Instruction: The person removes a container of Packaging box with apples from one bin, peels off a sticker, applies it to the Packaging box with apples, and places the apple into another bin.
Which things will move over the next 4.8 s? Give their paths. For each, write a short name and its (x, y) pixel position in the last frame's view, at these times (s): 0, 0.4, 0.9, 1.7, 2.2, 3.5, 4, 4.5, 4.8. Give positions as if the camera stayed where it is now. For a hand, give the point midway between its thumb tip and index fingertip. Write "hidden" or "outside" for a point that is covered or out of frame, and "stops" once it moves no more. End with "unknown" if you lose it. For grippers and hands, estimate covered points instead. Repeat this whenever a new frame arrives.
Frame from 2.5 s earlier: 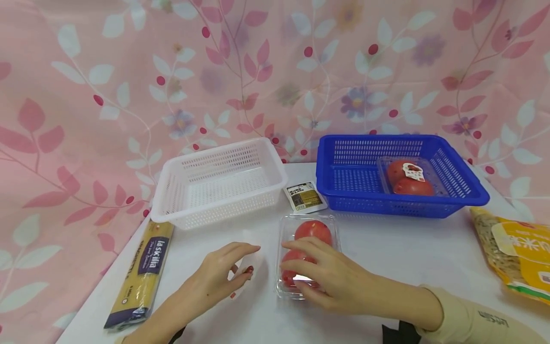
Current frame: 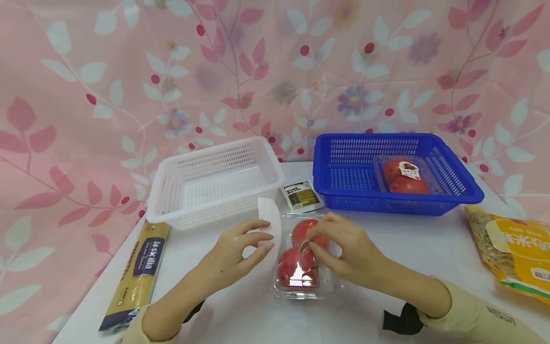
red and white fruit sticker: (303, 252) (305, 246) (315, 243) (313, 240) (308, 242) stops
white sticker backing paper: (270, 229) (253, 244) (240, 264) (232, 259) (233, 251) stops
left hand: (271, 246) (257, 251) (239, 262) (244, 266) (287, 259) (297, 274) (299, 276) (299, 275) (292, 262)
right hand: (306, 246) (311, 232) (315, 226) (313, 228) (307, 231) (304, 234) (306, 237) (305, 242) (309, 246)

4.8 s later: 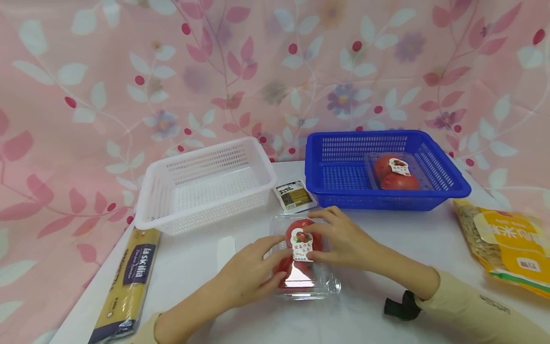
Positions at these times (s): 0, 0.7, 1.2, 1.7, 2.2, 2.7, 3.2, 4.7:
clear plastic box of red fruit: (300, 256) (302, 258) (302, 257) (309, 248) (317, 204) (336, 165) (352, 153) (346, 173)
red and white fruit sticker: (302, 246) (304, 246) (306, 247) (313, 238) (323, 193) (341, 154) (354, 142) (346, 162)
left hand: (287, 264) (297, 261) (301, 263) (311, 258) (322, 221) (334, 172) (348, 154) (347, 168)
right hand: (304, 247) (311, 252) (304, 257) (308, 251) (321, 213) (336, 168) (350, 149) (345, 167)

